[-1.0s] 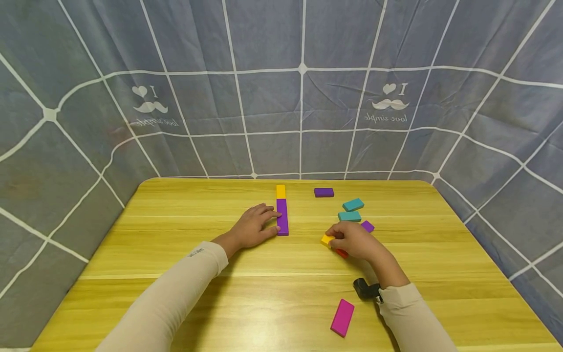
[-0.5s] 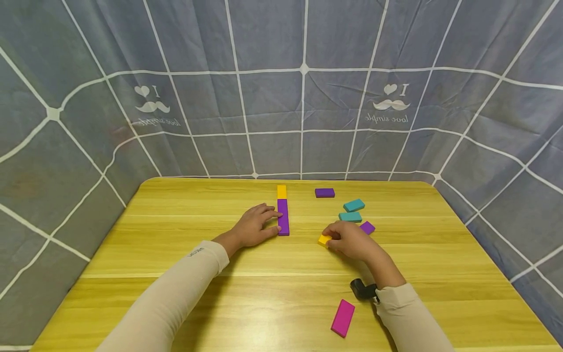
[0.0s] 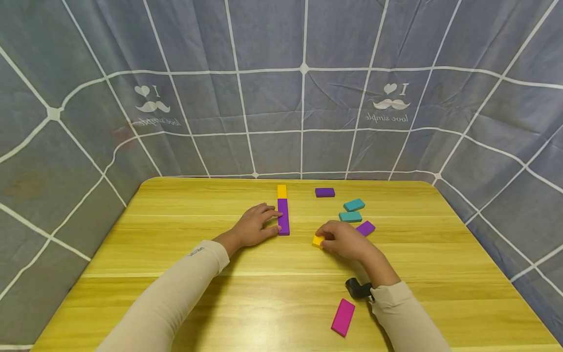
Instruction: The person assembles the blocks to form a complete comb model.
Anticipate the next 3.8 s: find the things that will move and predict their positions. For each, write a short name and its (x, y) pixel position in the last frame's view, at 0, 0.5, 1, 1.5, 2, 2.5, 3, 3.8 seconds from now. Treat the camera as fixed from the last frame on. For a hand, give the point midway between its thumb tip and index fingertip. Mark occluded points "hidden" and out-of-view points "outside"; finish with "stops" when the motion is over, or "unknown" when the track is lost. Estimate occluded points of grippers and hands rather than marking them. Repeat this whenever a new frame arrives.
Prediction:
small yellow square block: (318, 241) (316, 240) (312, 240) (306, 241) (298, 242) (294, 241) (287, 242) (284, 239)
right hand: (317, 241) (315, 241) (312, 242) (306, 243) (298, 243) (292, 242) (287, 242) (283, 240)

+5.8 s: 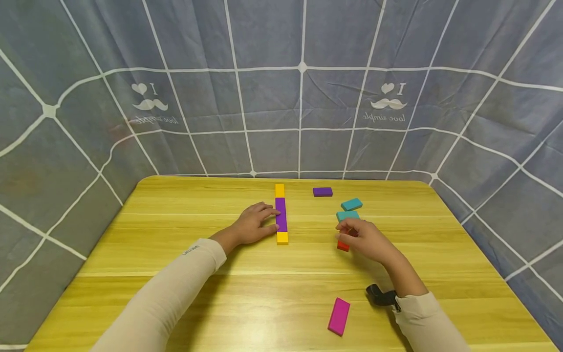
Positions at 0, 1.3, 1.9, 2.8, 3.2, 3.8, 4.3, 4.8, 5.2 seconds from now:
red rectangular block: (344, 242) (344, 242) (344, 242) (344, 242) (344, 239) (343, 239) (339, 243) (334, 243) (327, 243)
right hand: (335, 236) (350, 241) unknown

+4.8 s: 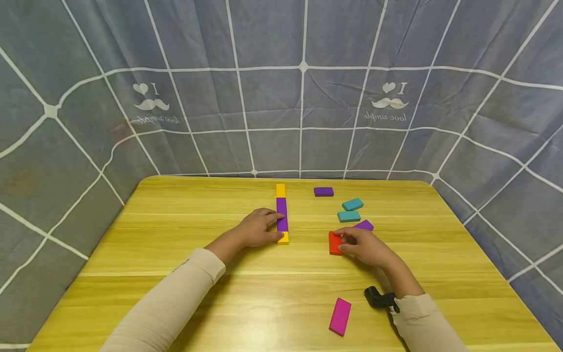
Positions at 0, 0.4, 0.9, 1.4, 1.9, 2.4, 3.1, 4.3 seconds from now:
red rectangular block: (335, 242) (329, 243) (320, 243) (310, 244) (305, 243) (298, 245) (299, 257) (288, 260)
magenta rectangular block: (340, 317) (340, 317) (340, 317) (340, 317) (340, 317) (339, 319) (342, 333) (340, 339)
right hand: (334, 242) (327, 242) (319, 242) (309, 243) (302, 241) (297, 243) (297, 256) (287, 260)

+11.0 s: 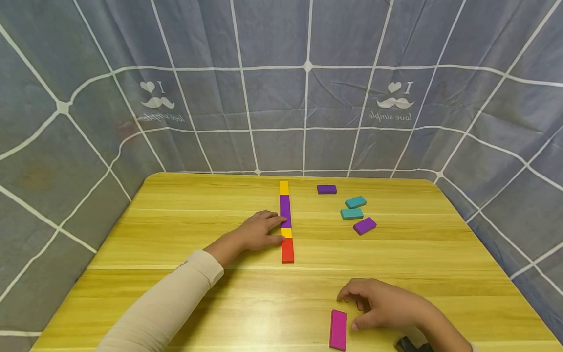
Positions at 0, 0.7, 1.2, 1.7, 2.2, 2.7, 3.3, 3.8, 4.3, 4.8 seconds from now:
magenta rectangular block: (339, 330) (335, 323) (333, 316) (328, 307) (322, 299) (313, 294) (306, 292) (297, 290) (292, 284) (289, 280)
right hand: (342, 314) (334, 308) (329, 308) (326, 302) (317, 292) (309, 288) (301, 289) (293, 287) (288, 283) (286, 278)

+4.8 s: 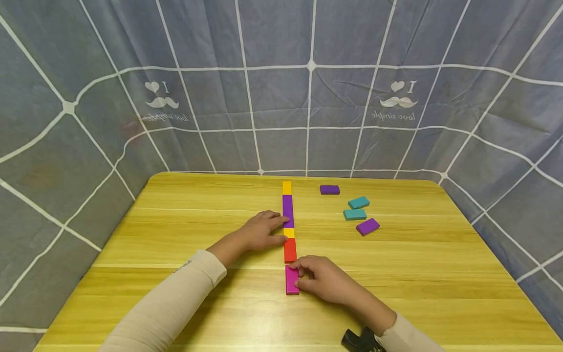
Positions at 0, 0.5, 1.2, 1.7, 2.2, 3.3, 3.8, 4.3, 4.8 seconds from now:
right hand: (289, 277) (288, 274) (288, 271) (288, 269) (289, 269) (288, 270) (288, 269) (287, 269) (298, 251)

